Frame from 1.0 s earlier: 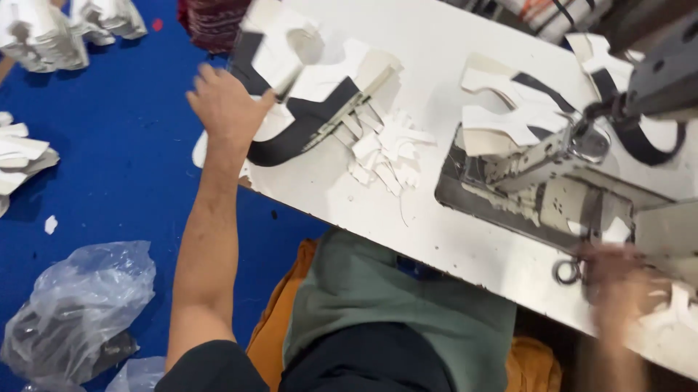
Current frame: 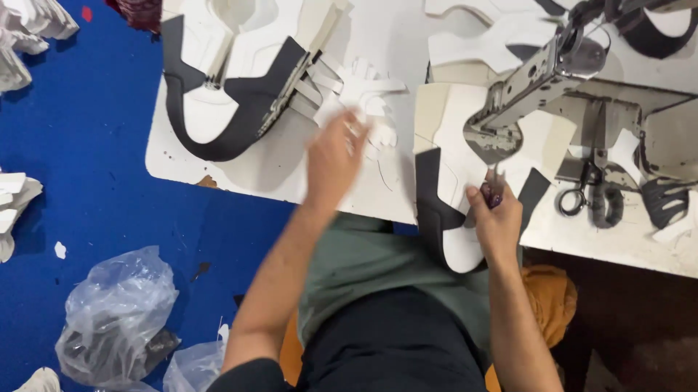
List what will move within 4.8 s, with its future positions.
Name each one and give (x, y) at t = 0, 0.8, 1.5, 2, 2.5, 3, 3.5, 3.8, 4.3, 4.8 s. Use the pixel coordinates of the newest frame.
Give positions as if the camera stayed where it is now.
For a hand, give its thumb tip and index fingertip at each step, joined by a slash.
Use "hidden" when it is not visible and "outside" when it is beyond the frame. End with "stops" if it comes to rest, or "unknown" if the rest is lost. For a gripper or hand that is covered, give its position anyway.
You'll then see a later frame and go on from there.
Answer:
black, white and cream shoe upper: (471, 174) (464, 177) (454, 173) (446, 184) (454, 183) (476, 182) (460, 185) (461, 183) (462, 188) (452, 193)
purple thread snips: (493, 189) (497, 193) (500, 193) (549, 165) (595, 138) (587, 137) stops
white Y-shaped overlay piece: hidden (312, 133) (312, 133) (312, 133) (312, 133) (312, 133) (312, 133) (310, 140) (374, 172) (433, 147)
left hand: (373, 131)/(359, 116) (417, 153)/(422, 126) (413, 146)/(413, 137) (414, 151)/(410, 142) (420, 147)/(421, 140) (415, 158)/(423, 153) (314, 150)/(291, 127) (307, 149)/(290, 141) (368, 186)/(363, 172) (419, 160)/(417, 141)
right hand: (470, 188)/(482, 176) (477, 187)/(476, 175) (487, 185)/(485, 172) (600, 158)/(589, 149) (590, 155)/(615, 129) (444, 199)/(485, 160) (462, 189)/(474, 167) (478, 189)/(485, 162) (486, 192)/(481, 175) (480, 188)/(468, 174)

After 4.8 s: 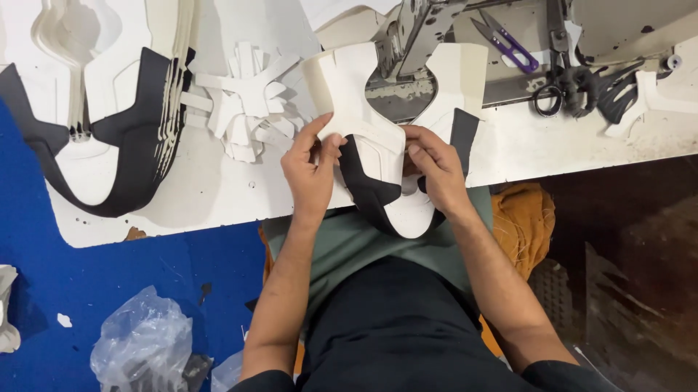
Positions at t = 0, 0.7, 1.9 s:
black, white and cream shoe upper: (395, 150) (391, 151) (396, 173)
white Y-shaped overlay piece: (356, 111) (361, 112) (384, 129)
left hand: (337, 136)/(329, 115) (334, 140)/(310, 116) (346, 167)/(344, 169)
right hand: (412, 146)/(397, 133) (401, 152)/(399, 134) (413, 175)/(418, 154)

